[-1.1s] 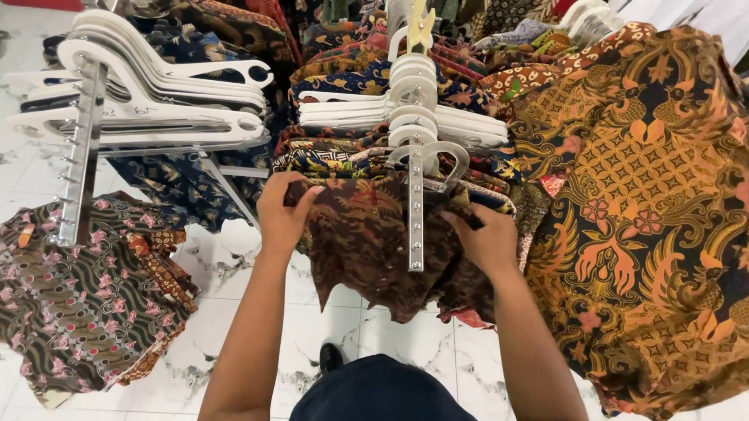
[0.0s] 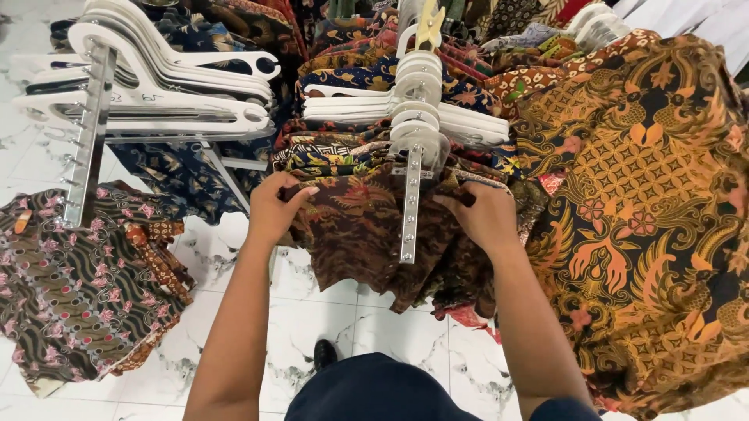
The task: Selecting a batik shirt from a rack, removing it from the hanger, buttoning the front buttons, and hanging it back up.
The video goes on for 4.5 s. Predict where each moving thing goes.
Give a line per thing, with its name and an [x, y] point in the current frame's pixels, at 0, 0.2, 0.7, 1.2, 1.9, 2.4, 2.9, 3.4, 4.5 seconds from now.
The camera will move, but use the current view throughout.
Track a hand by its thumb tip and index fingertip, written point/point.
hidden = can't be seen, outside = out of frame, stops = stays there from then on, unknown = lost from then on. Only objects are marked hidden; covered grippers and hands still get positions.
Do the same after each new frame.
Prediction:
dark brown batik shirt on hanger: [377, 234] [374, 243] [379, 249] [389, 249] stops
clear plastic hanger: hidden hidden hidden hidden hidden [431, 111] [456, 114] [511, 108] [422, 286]
left hand: [313, 191]/[297, 189] [309, 205]/[293, 207] [267, 242]/[262, 240] [239, 208]/[236, 183] [378, 116]/[383, 97] [376, 119]/[382, 98] [374, 120]/[383, 100] [349, 140]/[347, 113] [339, 277]/[345, 261]
right hand: [438, 202]/[458, 194] [435, 207]/[460, 197] [463, 245]/[484, 243] [503, 220]/[513, 211] [475, 157]/[481, 148] [503, 126]/[503, 121] [528, 96]/[524, 92] [590, 90]/[581, 90] [486, 282]/[485, 283]

